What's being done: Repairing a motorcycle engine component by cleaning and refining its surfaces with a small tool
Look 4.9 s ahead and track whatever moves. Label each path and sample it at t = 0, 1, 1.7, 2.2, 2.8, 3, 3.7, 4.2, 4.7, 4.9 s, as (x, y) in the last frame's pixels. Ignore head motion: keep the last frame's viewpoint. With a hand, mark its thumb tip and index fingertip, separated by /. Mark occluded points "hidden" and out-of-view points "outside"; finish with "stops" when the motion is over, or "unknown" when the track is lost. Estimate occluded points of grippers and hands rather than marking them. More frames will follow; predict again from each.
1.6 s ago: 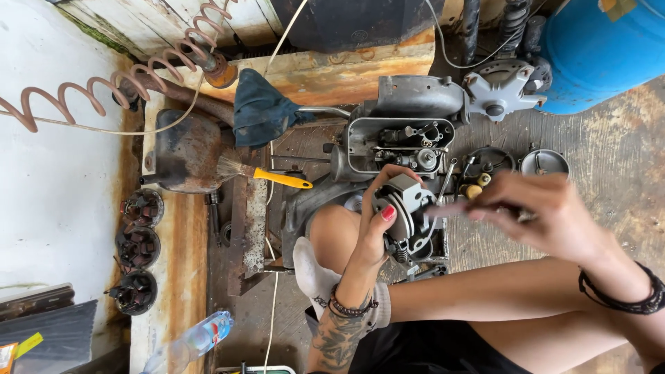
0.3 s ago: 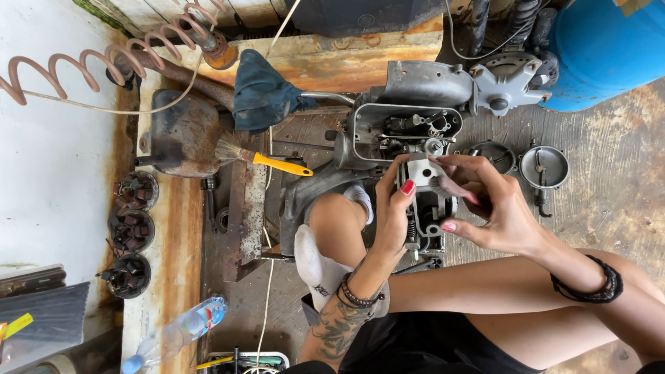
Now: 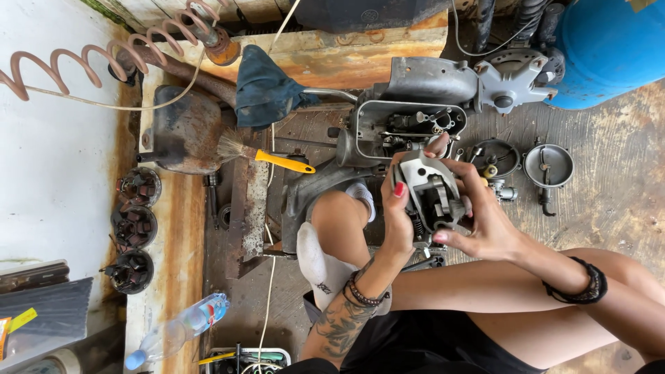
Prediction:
gray metal gear selector housing: (428, 197) (451, 203) (424, 174) (432, 180) (415, 181) (400, 179) (392, 171) (392, 170) (391, 167) (386, 169)
small reddish-brown wire brush: (463, 197) (499, 197) (470, 184) (494, 175) (463, 202) (458, 211) (459, 199) (461, 197) (449, 198) (438, 208)
left hand: (397, 183)/(424, 161) (423, 180)/(436, 182) (404, 172)/(416, 146) (437, 194)/(425, 143) (420, 188)/(413, 150) (395, 181)/(394, 146) (382, 169)/(387, 142) (379, 173)/(378, 157) (386, 175)/(392, 150) (378, 180)/(392, 140)
right hand: (432, 238)/(437, 166) (477, 224)/(454, 173) (509, 200)/(490, 177) (506, 174)/(527, 176) (478, 210)/(488, 206) (490, 212)/(501, 212) (488, 205)/(496, 202) (488, 205)/(494, 199) (474, 204)/(473, 199) (451, 220)/(443, 217)

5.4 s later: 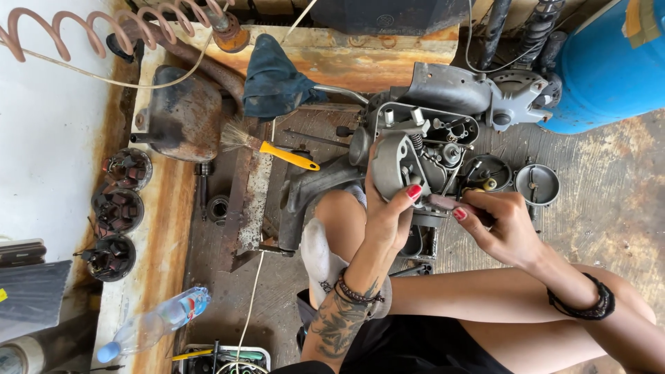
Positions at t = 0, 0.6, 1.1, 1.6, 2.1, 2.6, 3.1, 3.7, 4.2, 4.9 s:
gray metal gear selector housing: (398, 166) (400, 171) (411, 173) (412, 180) (401, 194) (428, 191) (433, 193) (436, 203) (439, 206) (430, 199)
small reddish-brown wire brush: (455, 207) (461, 210) (464, 197) (483, 187) (474, 214) (468, 214) (468, 222) (484, 205) (484, 198) (469, 229)
left hand: (417, 193)/(384, 139) (405, 189)/(384, 140) (407, 192)/(399, 136) (424, 210)/(398, 147) (371, 189)/(417, 158) (398, 168)/(435, 141) (405, 169)/(436, 148) (405, 175)/(415, 176) (415, 172)/(441, 166) (407, 163)/(448, 154)
right hand: (460, 211)/(469, 223) (463, 215)/(469, 223) (467, 210)/(460, 221) (483, 200)/(476, 209) (476, 226)/(468, 227) (476, 216)/(481, 226) (483, 219)/(481, 220) (493, 207)/(500, 197) (487, 209)/(492, 202) (484, 221)/(496, 226)

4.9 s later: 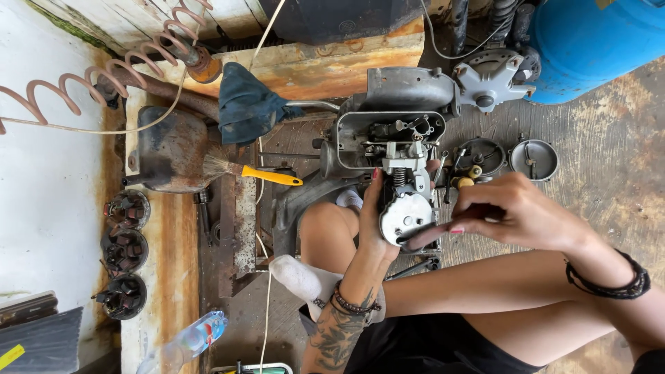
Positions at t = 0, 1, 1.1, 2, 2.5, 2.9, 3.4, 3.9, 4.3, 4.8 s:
gray metal gear selector housing: (405, 203) (409, 202) (402, 197) (402, 192) (405, 194) (418, 194) (424, 195) (451, 187) (452, 192) (417, 192)
small reddish-brown wire brush: (447, 228) (447, 214) (452, 191) (448, 194) (451, 193) (456, 196) (458, 207) (482, 193) (487, 202) (469, 197)
left hand: (378, 170)/(418, 155) (383, 175)/(408, 160) (379, 173)/(399, 159) (389, 172)/(397, 151) (395, 179)/(399, 151) (394, 182)/(409, 147) (412, 182)/(425, 156) (452, 193)/(444, 161) (454, 197)/(450, 167) (400, 174)/(413, 151)
right hand: (460, 218)/(473, 221) (450, 215)/(458, 211) (456, 197)/(464, 197) (448, 201)/(445, 200) (451, 207)/(452, 192) (433, 245)/(443, 175) (430, 252)/(434, 151) (434, 223)/(440, 157) (433, 216)/(444, 158) (444, 212)/(433, 151)

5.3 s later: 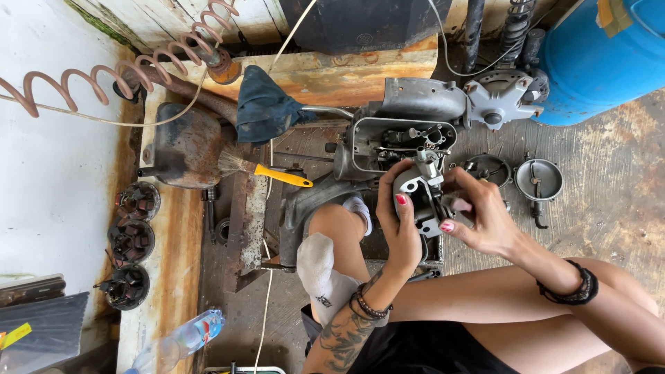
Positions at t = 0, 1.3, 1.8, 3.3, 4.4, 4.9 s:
gray metal gear selector housing: (423, 199) (433, 211) (436, 217) (411, 197) (403, 197) (404, 193)
small reddish-brown wire brush: (457, 204) (468, 200) (468, 208) (449, 207) (441, 241) (443, 233)
left hand: (398, 193)/(406, 161) (417, 210)/(426, 184) (449, 228)/(442, 193) (367, 177)/(403, 166) (399, 191)/(405, 162) (384, 180)/(397, 158)
right hand: (443, 229)/(442, 190) (448, 235)/(457, 212) (435, 238)/(437, 203) (449, 224)/(440, 182) (450, 263)/(440, 237) (451, 258)/(445, 238)

